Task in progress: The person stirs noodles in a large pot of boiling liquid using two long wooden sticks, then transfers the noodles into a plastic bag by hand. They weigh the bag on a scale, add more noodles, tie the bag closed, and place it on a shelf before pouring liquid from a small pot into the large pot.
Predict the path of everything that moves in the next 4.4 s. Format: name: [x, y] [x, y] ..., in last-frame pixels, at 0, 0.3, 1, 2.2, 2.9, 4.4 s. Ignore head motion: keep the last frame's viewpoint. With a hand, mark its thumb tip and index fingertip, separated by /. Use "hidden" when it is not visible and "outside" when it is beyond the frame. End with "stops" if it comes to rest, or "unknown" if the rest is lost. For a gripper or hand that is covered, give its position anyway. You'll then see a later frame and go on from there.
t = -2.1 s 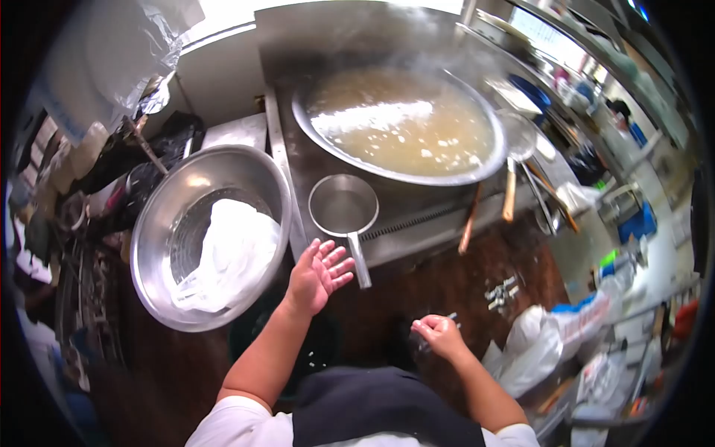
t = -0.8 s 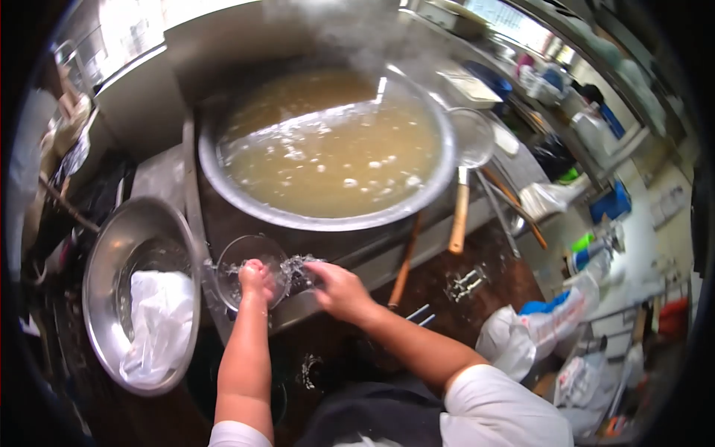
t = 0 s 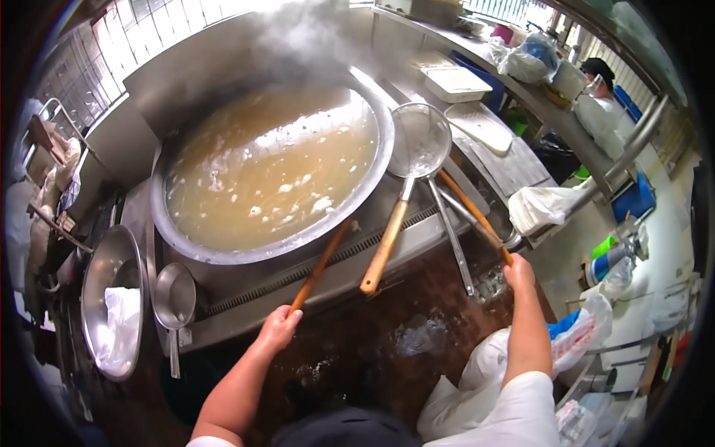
long wooden stick: [320, 268] [316, 283] [168, 346] [113, 204] [172, 180] [107, 215]
long wooden stick: [475, 212] [511, 226] [289, 285] [259, 169] [322, 161] [286, 163]
left hand: [300, 311]/[299, 314] [286, 342]/[285, 349] [143, 416]/[149, 413] [107, 235]/[109, 234] [166, 193]/[168, 193] [89, 266]/[91, 261]
right hand: [506, 261]/[516, 250] [558, 285]/[571, 289] outside [257, 179]/[261, 173] [357, 168]/[358, 156] [279, 167]/[285, 160]

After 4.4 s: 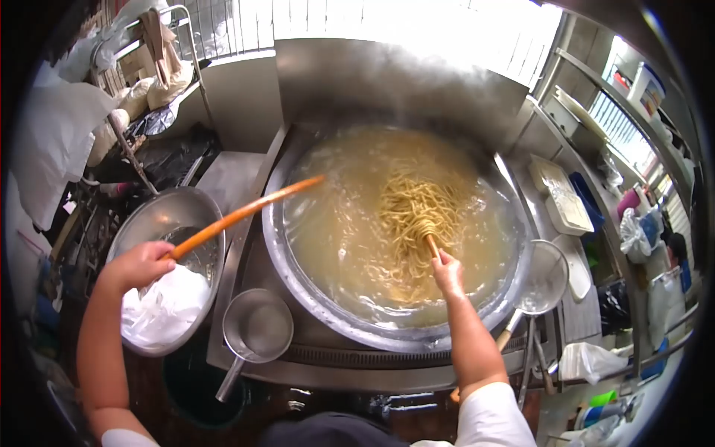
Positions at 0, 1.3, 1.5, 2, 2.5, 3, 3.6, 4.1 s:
long wooden stick: [229, 219] [385, 254] [363, 274] [348, 313] [285, 311] [201, 239] [301, 194] [392, 206]
long wooden stick: [433, 247] [499, 267] [554, 303] [463, 253] [492, 232] [494, 314] [458, 259] [530, 273]
left hand: [173, 266]/[176, 255] [362, 262]/[364, 258] [335, 286]/[339, 279] [322, 329]/[324, 319] [232, 333]/[227, 321] [160, 269]/[155, 271] [285, 203]/[285, 201] [378, 218]/[375, 214]
right hand: [434, 256]/[439, 248] [536, 317]/[533, 299] [619, 335]/[618, 314] [463, 256]/[463, 254] [526, 251]/[525, 248] [559, 339]/[557, 319] [481, 285]/[480, 274] [566, 299]/[567, 291]

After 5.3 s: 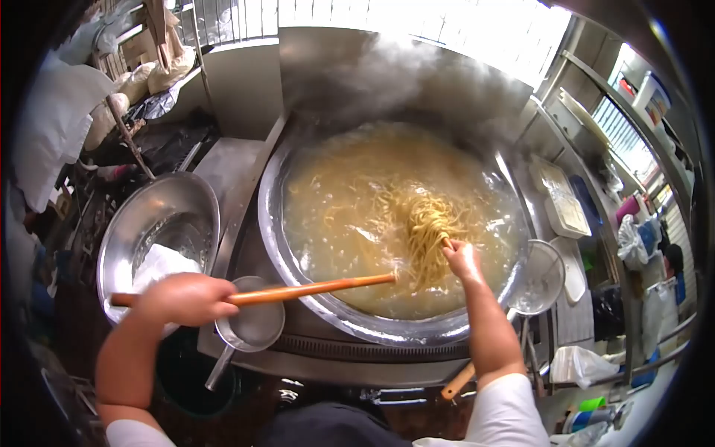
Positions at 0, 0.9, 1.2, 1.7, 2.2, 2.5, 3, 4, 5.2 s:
long wooden stick: [268, 295] [352, 213] [352, 253] [286, 306] [216, 196] [327, 179] [384, 210] [324, 311] [315, 290]
long wooden stick: [449, 244] [507, 244] [454, 232] [448, 262] [410, 230] [492, 260] [497, 238] [455, 256] [459, 221]
left hand: [236, 314]/[231, 303] [336, 226]/[333, 224] [333, 267]/[332, 262] [269, 318]/[263, 311] [185, 221]/[180, 224] [315, 187]/[312, 185] [365, 221]/[365, 217] [306, 324]/[296, 315] [351, 294]/[350, 287]
right hand: [445, 247]/[447, 242] [531, 255]/[532, 255] [467, 253]/[467, 250] [523, 286]/[512, 269] [411, 246]/[418, 235] [548, 311]/[546, 298] [520, 252]/[519, 259] [460, 264]/[460, 262] [479, 235]/[479, 238]

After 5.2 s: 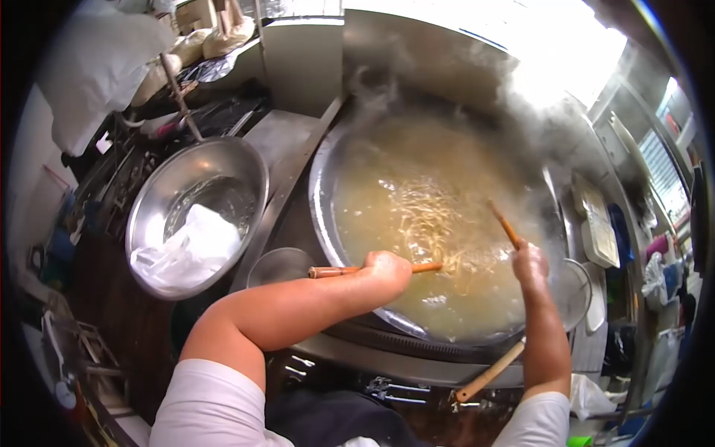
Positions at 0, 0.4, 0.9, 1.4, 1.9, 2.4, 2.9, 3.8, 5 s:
long wooden stick: [360, 270] [277, 282] [223, 191] [426, 164] [453, 210] [350, 262] [313, 366] [449, 388] [435, 397]
long wooden stick: [506, 226] [548, 279] [454, 230] [544, 300] [522, 233] [514, 304] [552, 411] [461, 393] [443, 402]
left hand: [395, 280]/[394, 273] [263, 292]/[261, 285] [195, 211]/[190, 213] [410, 170]/[408, 167] [434, 217]/[432, 212] [322, 269]/[318, 261] [221, 381]/[233, 378] [440, 396]/[442, 388] [208, 240]/[202, 230]
right hand: [523, 243]/[521, 247] [631, 370]/[639, 343] [460, 247]/[463, 241] [617, 379]/[613, 371] [534, 243]/[530, 250] [524, 356]/[531, 338] unknown

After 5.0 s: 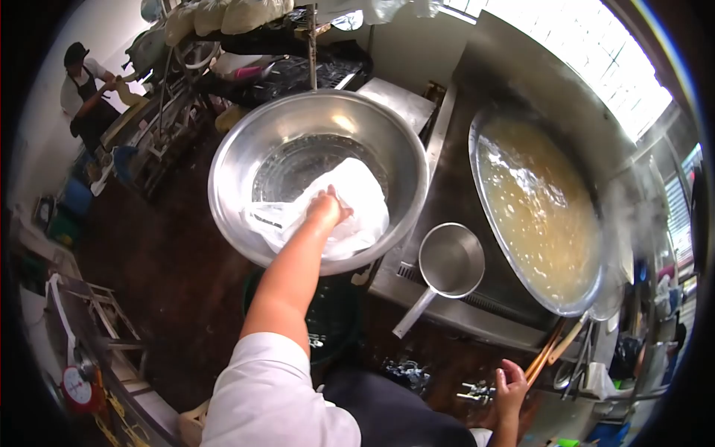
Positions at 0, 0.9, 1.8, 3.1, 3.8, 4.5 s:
white plastic bag: [335, 210] [282, 134] [542, 380] outside outside outside
left hand: [346, 205]/[333, 193] [247, 132]/[247, 127] [501, 351]/[531, 356] [416, 420]/[427, 413] outside outside
right hand: [499, 370]/[504, 361] [469, 314]/[472, 302] [558, 408]/[561, 392] outside outside outside

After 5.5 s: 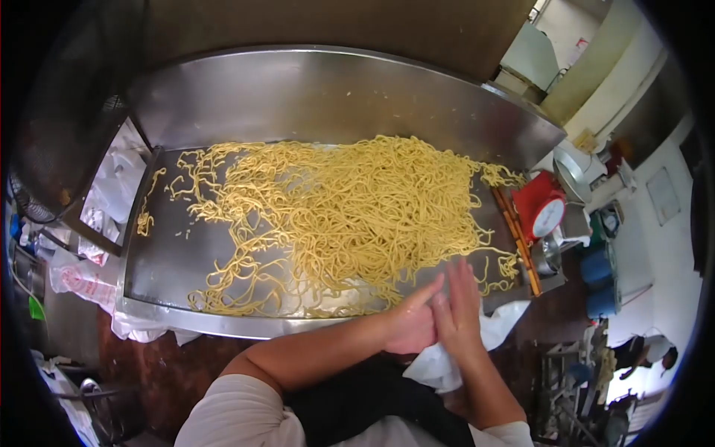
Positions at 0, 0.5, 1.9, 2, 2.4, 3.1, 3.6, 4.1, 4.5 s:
white plastic bag: [464, 349] [463, 322] [418, 301] [420, 305] [395, 276] [406, 295] [367, 334] [362, 335] [362, 330]
left hand: [438, 276]/[471, 307] [409, 242]/[453, 277] [393, 295]/[403, 285] [387, 293]/[397, 285] [342, 250]/[353, 246] [359, 291]/[364, 281] [351, 299]/[364, 292] [338, 301]/[349, 293] [331, 297]/[344, 293]
right hand: [435, 296]/[452, 265] [414, 273]/[431, 245] [406, 282]/[409, 273] [421, 277]/[421, 269] [480, 287]/[477, 284] [470, 249]/[459, 226] [276, 285]/[288, 280] [273, 296]/[272, 289] [256, 297]/[255, 286]

